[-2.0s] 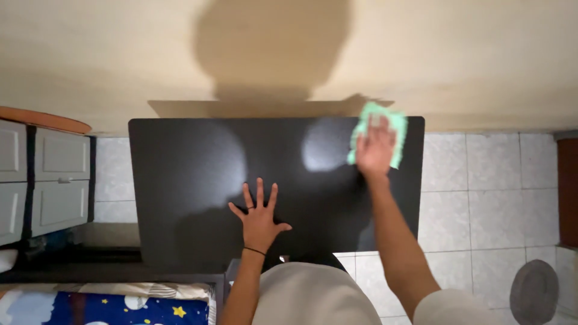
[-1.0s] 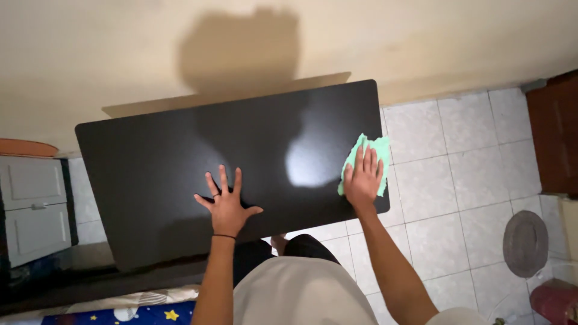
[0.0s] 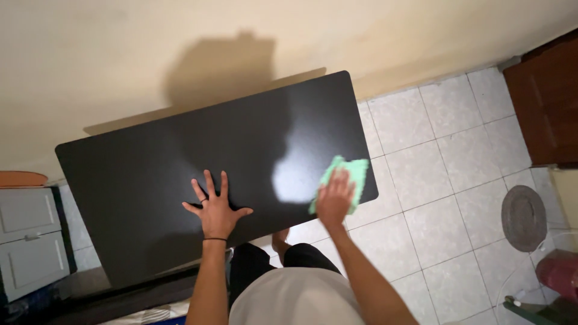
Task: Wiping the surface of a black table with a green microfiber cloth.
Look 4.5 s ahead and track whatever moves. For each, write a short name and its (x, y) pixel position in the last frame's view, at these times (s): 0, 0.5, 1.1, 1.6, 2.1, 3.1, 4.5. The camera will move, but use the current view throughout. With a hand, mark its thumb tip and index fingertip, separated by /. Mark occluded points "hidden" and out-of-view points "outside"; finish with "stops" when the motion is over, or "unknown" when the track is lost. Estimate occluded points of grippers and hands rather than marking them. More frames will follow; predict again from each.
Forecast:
green microfiber cloth: (340, 185) (308, 188) (307, 187) (349, 155) (273, 174) (303, 148) (335, 122)
right hand: (324, 183)/(337, 168) (291, 200)/(290, 183) (286, 191)/(294, 171) (334, 152)/(347, 134) (257, 190)/(251, 168) (286, 160)/(284, 140) (320, 122)/(331, 102)

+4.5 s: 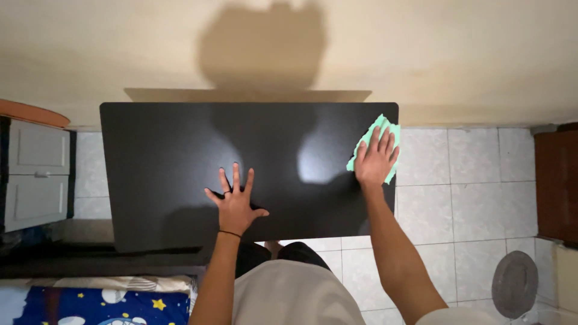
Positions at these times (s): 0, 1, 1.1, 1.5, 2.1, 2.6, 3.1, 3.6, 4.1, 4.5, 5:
green microfiber cloth: (376, 148) (374, 146) (368, 148) (276, 141) (376, 142) (277, 139) (372, 146) (309, 170) (347, 194) (310, 203) (368, 214)
left hand: (267, 215)/(251, 170) (265, 216)/(250, 171) (266, 215)/(250, 171) (264, 217)/(250, 172) (267, 216)/(250, 173) (266, 219)/(250, 173) (266, 218)/(249, 172) (264, 218)/(249, 172) (258, 223)/(252, 171) (257, 223)/(250, 172) (240, 221)/(237, 178)
right hand: (361, 145)/(377, 128) (359, 140)/(373, 125) (355, 139)/(371, 124) (261, 153)/(259, 129) (365, 132)/(386, 119) (259, 150)/(259, 127) (361, 137)/(381, 125) (292, 179)/(295, 159) (331, 187)/(351, 175) (293, 212)/(297, 191) (351, 206)/(372, 199)

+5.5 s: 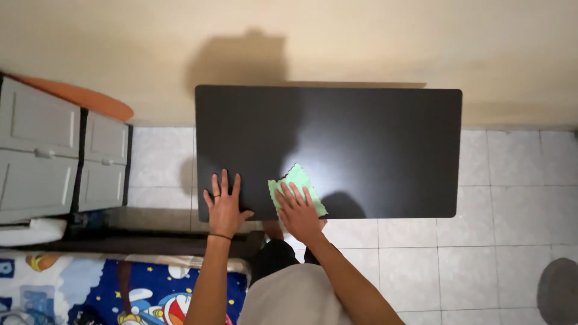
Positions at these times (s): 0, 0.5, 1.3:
green microfiber cloth: (296, 194) (380, 201) (312, 162)
right hand: (280, 211)/(277, 191) (362, 198)/(382, 188) (295, 166)/(304, 145)

